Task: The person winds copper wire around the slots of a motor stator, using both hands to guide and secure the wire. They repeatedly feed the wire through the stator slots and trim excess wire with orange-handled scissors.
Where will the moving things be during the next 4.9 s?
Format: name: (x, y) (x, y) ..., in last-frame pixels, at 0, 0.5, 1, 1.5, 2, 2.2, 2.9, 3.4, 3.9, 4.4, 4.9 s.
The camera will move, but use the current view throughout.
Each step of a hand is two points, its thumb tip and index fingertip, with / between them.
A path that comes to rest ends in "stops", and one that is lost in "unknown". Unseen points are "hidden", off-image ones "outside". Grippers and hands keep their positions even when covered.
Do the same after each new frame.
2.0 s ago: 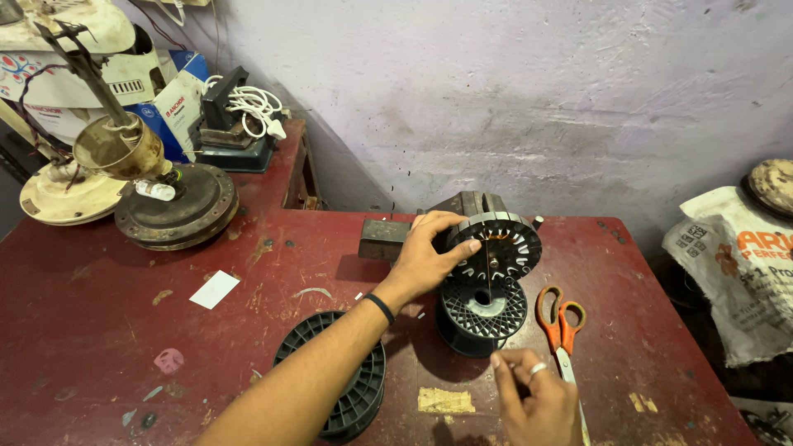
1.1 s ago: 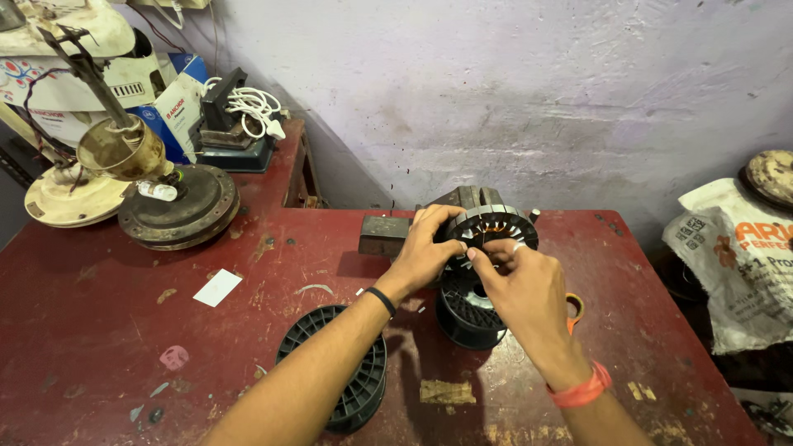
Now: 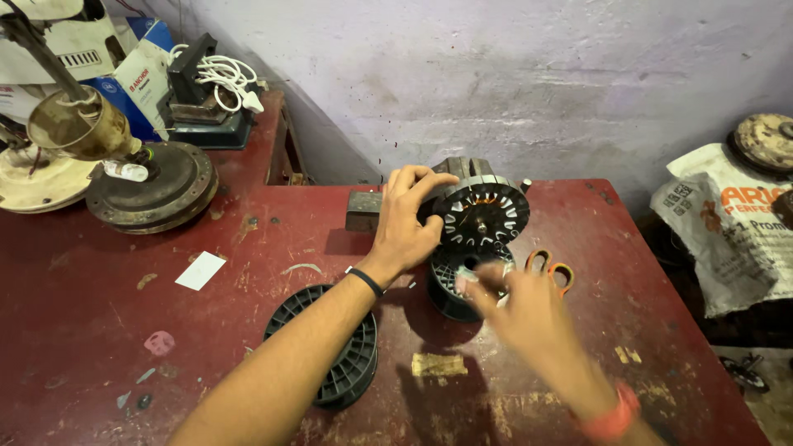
thin copper wire: (468, 248) (473, 248) (502, 242) (496, 192) (476, 175) (477, 177) (480, 199) (480, 201) (489, 218) (497, 231) (485, 246)
left hand: (430, 216)/(452, 182) (452, 244)/(478, 229) (481, 241)/(479, 228) (474, 222)/(464, 191) (446, 216)/(461, 183) (444, 215)/(454, 177) (443, 197)/(458, 179) (446, 189)/(459, 183) (441, 181)/(452, 188) (456, 208)/(455, 192) (469, 205)/(459, 193)
right hand: (462, 282)/(477, 278) (468, 285)/(471, 289) (515, 264)/(512, 258) (511, 188)/(512, 181) (480, 164)/(485, 159) (483, 172)/(489, 167) (484, 200)/(488, 204) (480, 207)/(483, 217) (499, 232)/(501, 238) (507, 255)/(511, 263) (493, 294)/(493, 301)

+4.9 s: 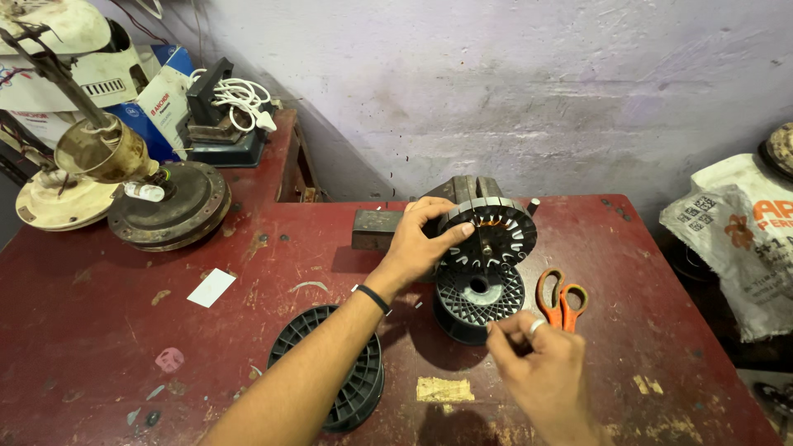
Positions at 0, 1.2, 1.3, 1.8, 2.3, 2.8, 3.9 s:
thin copper wire: (486, 275) (474, 238) (473, 243) (475, 290) (484, 243) (473, 224) (474, 228)
left hand: (469, 232)/(460, 218) (445, 240)/(457, 188) (440, 244)/(462, 197) (469, 264)/(473, 249) (463, 251)/(457, 226) (459, 245)/(460, 209) (452, 238)/(446, 209)
right hand: (493, 326)/(493, 333) (473, 249)/(478, 249) (473, 257)/(475, 257) (468, 365)/(472, 364) (498, 247)/(501, 240) (481, 224)/(484, 214) (479, 234)/(484, 224)

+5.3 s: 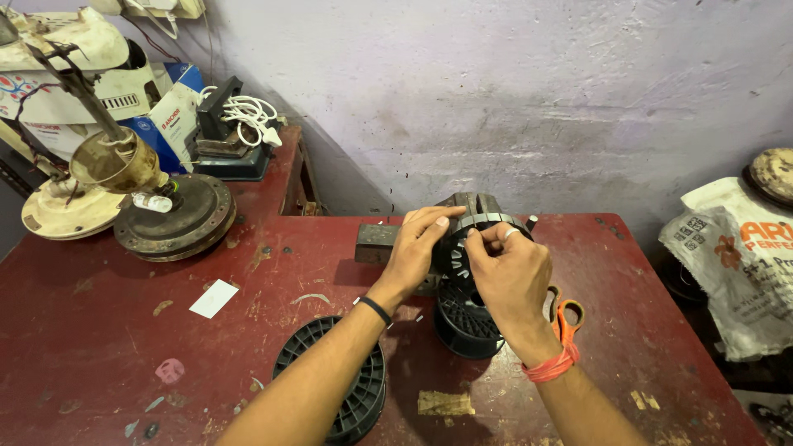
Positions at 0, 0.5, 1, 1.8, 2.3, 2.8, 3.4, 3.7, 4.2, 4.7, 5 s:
thin copper wire: (475, 230) (479, 241) (485, 257) (482, 284) (472, 296) (479, 263) (479, 316) (479, 286) (478, 241) (454, 221) (466, 227)
left hand: (445, 221)/(461, 212) (451, 222)/(462, 225) (466, 250)/(465, 231) (472, 249)/(464, 231) (466, 246)/(463, 217) (459, 263)/(474, 229) (477, 279)/(480, 266) (478, 280)/(475, 269) (471, 264)/(457, 251) (461, 259)/(449, 229) (457, 251)/(449, 223)
right hand: (473, 228)/(480, 240) (480, 244)/(484, 253) (494, 271)/(497, 282) (488, 330)/(489, 343) (465, 359)/(476, 360) (481, 269)/(483, 270) (451, 400)/(468, 404) (476, 296)/(477, 298) (486, 241)/(488, 234) (458, 214)/(458, 207) (468, 216)/(474, 207)

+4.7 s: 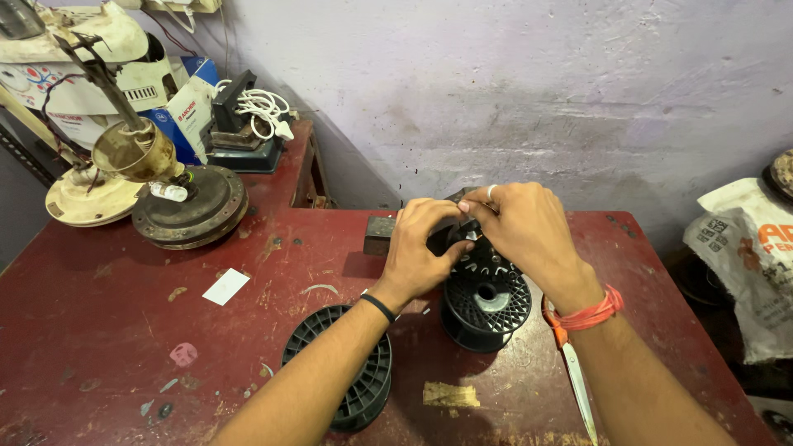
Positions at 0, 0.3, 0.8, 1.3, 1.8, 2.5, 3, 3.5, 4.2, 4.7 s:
thin copper wire: (463, 211) (475, 216) (492, 228) (493, 234) (498, 251) (485, 284) (489, 257) (491, 274) (494, 222) (475, 209)
left hand: (469, 249)/(458, 218) (465, 240)/(458, 213) (455, 218)/(469, 214) (463, 220)/(474, 213) (473, 243)/(470, 225) (484, 238)/(476, 219) (468, 242)/(478, 210) (484, 260)/(492, 247) (481, 253)/(470, 230) (465, 242)/(461, 206)
right hand: (467, 204)/(467, 197) (477, 205)/(483, 197) (497, 226)/(503, 238) (490, 238)/(497, 252) (500, 265)/(506, 284) (476, 351)/(478, 358) (486, 272)/(502, 264) (489, 316)/(487, 316) (506, 221)/(504, 211) (478, 202)/(482, 187)

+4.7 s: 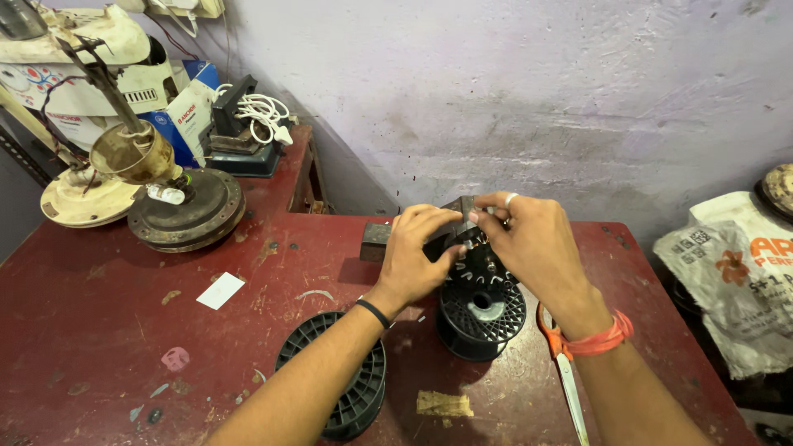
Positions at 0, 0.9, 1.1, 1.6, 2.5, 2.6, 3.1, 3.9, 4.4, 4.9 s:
thin copper wire: (471, 219) (483, 234) (484, 235) (483, 234) (487, 255) (488, 260) (480, 293) (477, 259) (481, 308) (482, 249)
left hand: (461, 252)/(457, 217) (450, 224)/(461, 215) (453, 222)/(465, 216) (456, 234)/(468, 212) (464, 245)/(471, 230) (466, 247)/(469, 230) (474, 250)/(470, 228) (461, 260)/(476, 221) (479, 278)/(481, 263) (468, 263)/(462, 242)
right hand: (473, 213)/(478, 198) (483, 233)/(489, 247) (484, 236)/(488, 250) (482, 233)/(486, 248) (488, 270)/(496, 287) (489, 276)/(498, 296) (473, 350)/(480, 371) (477, 263)/(484, 259) (477, 352)/(477, 344) (489, 250)/(494, 242)

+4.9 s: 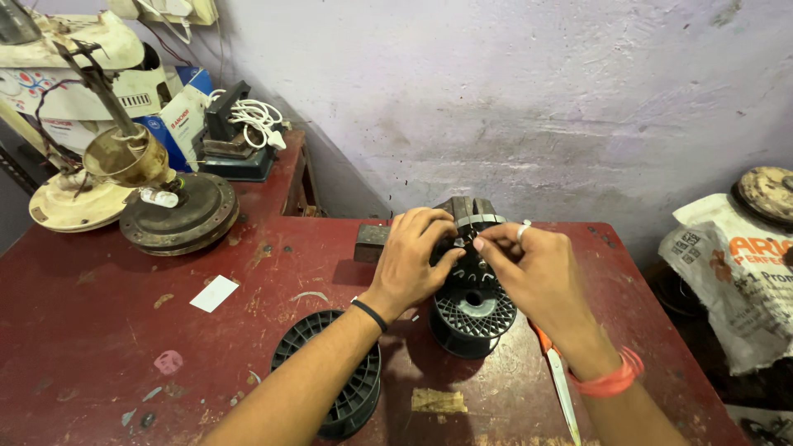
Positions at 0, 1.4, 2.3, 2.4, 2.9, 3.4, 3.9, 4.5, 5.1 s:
thin copper wire: (473, 242) (467, 225) (475, 246) (476, 251) (479, 277) (472, 300) (488, 240) (472, 241) (476, 243)
left hand: (460, 255)/(454, 235) (444, 218)/(460, 222) (447, 220)/(453, 228) (449, 224)/(454, 233) (459, 236)/(456, 225) (469, 243)/(458, 227) (471, 245)/(467, 217) (465, 248)/(457, 210) (445, 242)/(457, 212)
right hand: (480, 241)/(484, 234) (468, 225)/(472, 233) (477, 256)/(480, 265) (479, 264)/(481, 274) (487, 319)/(488, 330) (459, 382)/(465, 374) (555, 324)/(566, 302) (479, 242)/(477, 198) (480, 249)/(489, 244)

